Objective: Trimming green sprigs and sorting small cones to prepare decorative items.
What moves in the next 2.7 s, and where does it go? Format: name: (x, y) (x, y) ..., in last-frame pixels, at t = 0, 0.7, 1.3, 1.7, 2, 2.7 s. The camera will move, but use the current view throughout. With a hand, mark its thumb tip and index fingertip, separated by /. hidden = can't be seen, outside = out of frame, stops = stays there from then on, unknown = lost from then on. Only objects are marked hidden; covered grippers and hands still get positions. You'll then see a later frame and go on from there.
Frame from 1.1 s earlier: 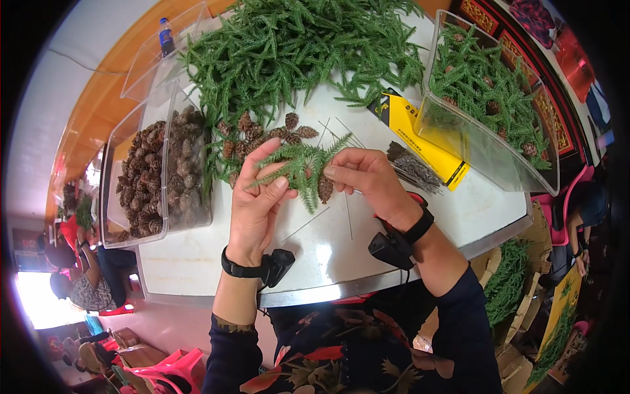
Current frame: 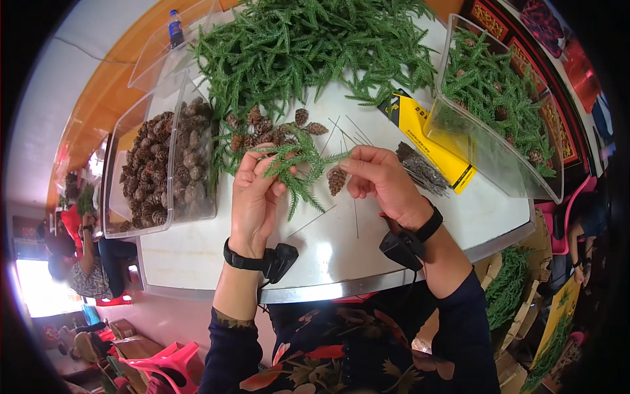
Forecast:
small brown pine cone on wire: (337, 180) (356, 174) (349, 182) (337, 193) stops
left hand: (276, 163)/(271, 145) (286, 165)/(274, 145) (273, 167)/(273, 144) (275, 169)/(275, 150) (281, 169)/(279, 156) (290, 177)/(290, 165)
right hand: (345, 162)/(344, 172) (365, 148)/(359, 155) (355, 156)/(352, 166) (339, 174)/(337, 180) stops

